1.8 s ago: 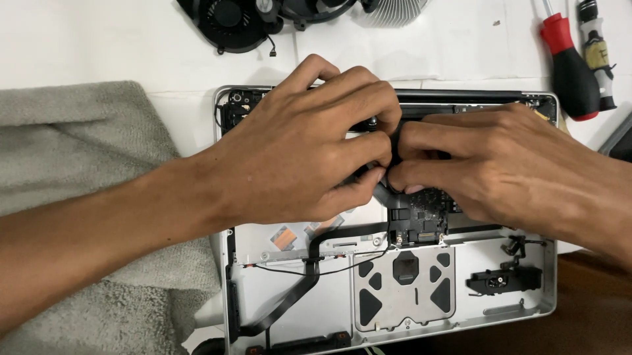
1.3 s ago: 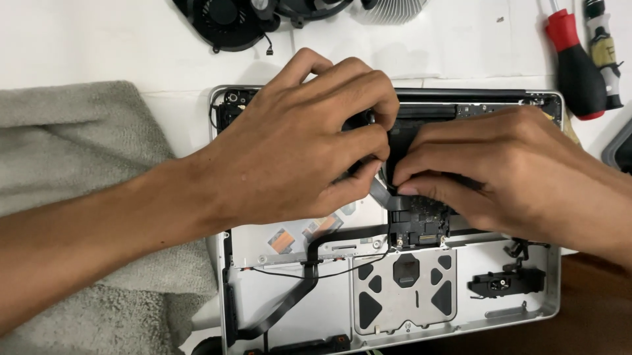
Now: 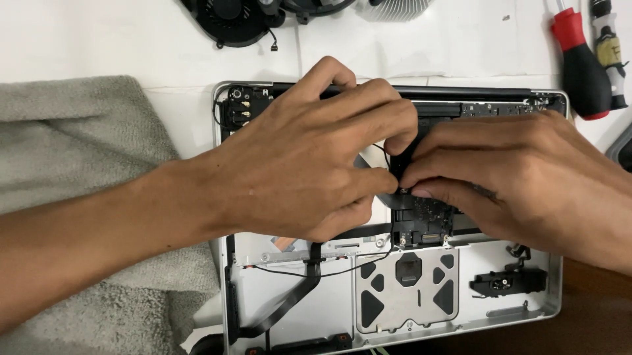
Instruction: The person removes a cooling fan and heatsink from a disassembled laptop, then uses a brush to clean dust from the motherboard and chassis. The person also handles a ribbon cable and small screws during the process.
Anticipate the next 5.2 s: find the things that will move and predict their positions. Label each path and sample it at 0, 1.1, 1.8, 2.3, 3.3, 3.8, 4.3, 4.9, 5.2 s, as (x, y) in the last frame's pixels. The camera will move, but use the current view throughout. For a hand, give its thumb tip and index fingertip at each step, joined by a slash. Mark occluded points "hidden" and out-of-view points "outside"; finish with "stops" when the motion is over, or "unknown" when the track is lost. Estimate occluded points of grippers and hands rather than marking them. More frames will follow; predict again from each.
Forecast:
left hand: (379, 188)/(369, 186) (383, 195)/(387, 162) (385, 169)/(378, 155) (384, 171)/(380, 161) (394, 197)/(371, 202) (395, 190)/(372, 197) (397, 183)/(377, 196) (386, 187)/(375, 194) (390, 187)/(380, 192)
right hand: (419, 193)/(408, 179) (413, 193)/(401, 182) (417, 201)/(396, 186) (416, 200)/(402, 180) (407, 176)/(416, 179) (434, 144)/(420, 178) (409, 160)/(418, 178) (414, 158)/(416, 178) (412, 162)/(421, 182)

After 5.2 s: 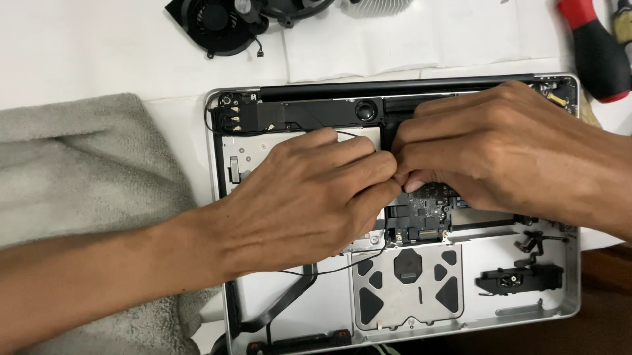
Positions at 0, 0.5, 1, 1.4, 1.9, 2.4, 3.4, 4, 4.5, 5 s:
wooden-handled paint brush: (589, 112) (589, 112) (589, 112) (589, 112) (589, 112) (589, 112) (589, 112) (589, 112) outside outside
left hand: (384, 185)/(375, 189) (373, 170)/(377, 165) (381, 175)/(363, 169) (375, 172)/(379, 157) (403, 188)/(405, 144) (392, 181)/(399, 144) (178, 128)/(183, 84) (171, 129)/(190, 89) (192, 140)/(211, 93) (202, 151)/(215, 83)
right hand: (408, 158)/(418, 178) (412, 177)/(411, 178) (426, 175)/(406, 189) (512, 170)/(447, 175) outside unknown

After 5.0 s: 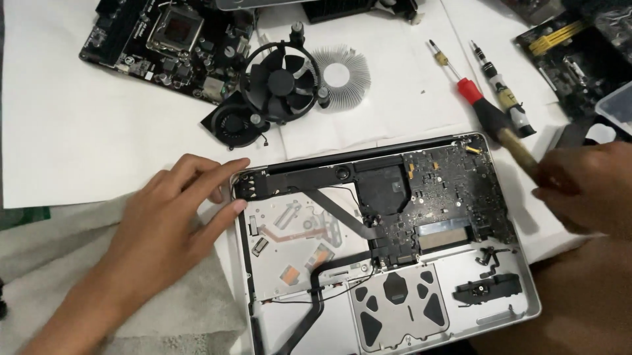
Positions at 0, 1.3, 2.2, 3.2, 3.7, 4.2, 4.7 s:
wooden-handled paint brush: (531, 166) (621, 215) outside (543, 242) (523, 214) (537, 182) (541, 186)
left hand: (241, 210)/(249, 164) (331, 269)/(345, 247) (446, 302)/(454, 252) (419, 232)/(428, 211) (418, 249)/(422, 215) (423, 263)/(419, 206) (424, 248)/(422, 205)
right hand: (542, 190)/(546, 181) (541, 218)/(520, 189) (549, 239)/(533, 209) (477, 244)/(470, 216) (476, 212)/(470, 193) (499, 176)/(493, 168) (498, 185)/(494, 171)

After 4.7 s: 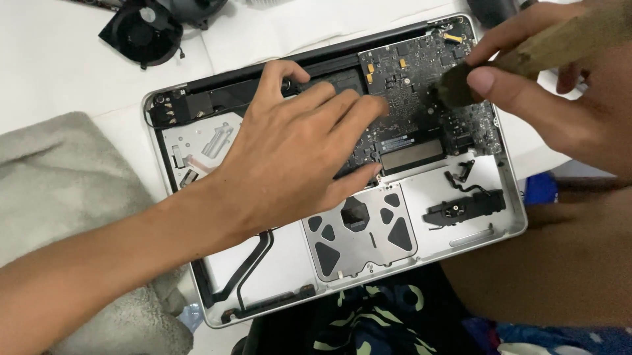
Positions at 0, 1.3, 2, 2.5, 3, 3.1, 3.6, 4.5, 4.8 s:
wooden-handled paint brush: (528, 57) (556, 59) (556, 66) (546, 64) (483, 94) (472, 106) (440, 103) stops
left hand: (382, 165)/(375, 110) (370, 194)/(380, 117) (372, 171)/(376, 117) (371, 192)/(374, 121) (363, 184)/(374, 128) (363, 183)/(374, 127) (353, 175)/(368, 124) (358, 181)/(370, 121) (358, 188)/(370, 122)
right hand: (478, 75)/(474, 58) (487, 83)/(491, 70) (488, 87)/(493, 90) (494, 79)/(489, 57) (506, 131)/(445, 72) (506, 144)/(442, 89) (393, 189)/(369, 179) (408, 193)/(368, 179) (407, 205)/(374, 179)

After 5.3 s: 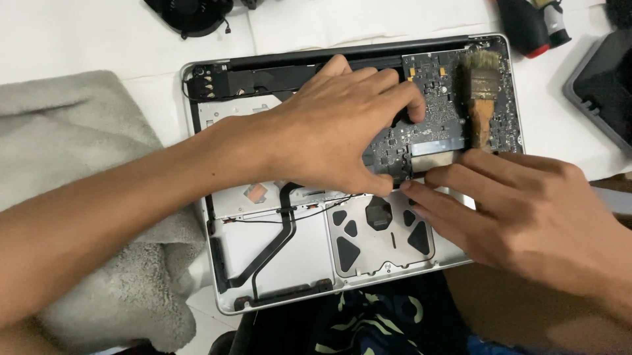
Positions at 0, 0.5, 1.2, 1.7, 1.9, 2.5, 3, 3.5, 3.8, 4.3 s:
left hand: (393, 191)/(412, 124) (396, 189)/(413, 125) (396, 190)/(413, 125) (392, 181)/(412, 126) (389, 176)/(411, 126) (391, 192)/(413, 126) (392, 192)/(411, 129) (393, 183)/(416, 127) (386, 182)/(413, 127) (386, 181)/(413, 128)
right hand: (422, 209)/(414, 189) (433, 213)/(409, 187) (425, 214)/(416, 188) (407, 220)/(404, 190) (408, 218)/(404, 189) (405, 197)/(405, 181) (401, 190)/(400, 174) (405, 187)/(409, 182) (402, 186)/(402, 180) (407, 188)/(400, 172)

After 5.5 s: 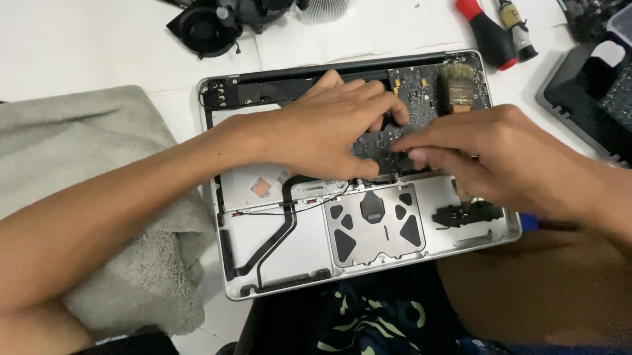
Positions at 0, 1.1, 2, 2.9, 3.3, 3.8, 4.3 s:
wooden-handled paint brush: (460, 108) (460, 108) (460, 108) (460, 108) (460, 108) (460, 108) (502, 112)
left hand: (377, 171)/(399, 129) (387, 178)/(400, 127) (385, 178)/(398, 127) (385, 181)/(395, 130) (383, 179)/(395, 129) (385, 168)/(400, 133) (404, 176)/(417, 143)
right hand: (417, 163)/(394, 145) (411, 177)/(403, 167) (409, 183)/(400, 170) (404, 191)/(398, 178) (399, 186)/(398, 173) (456, 132)/(485, 105) (507, 137)/(507, 111)

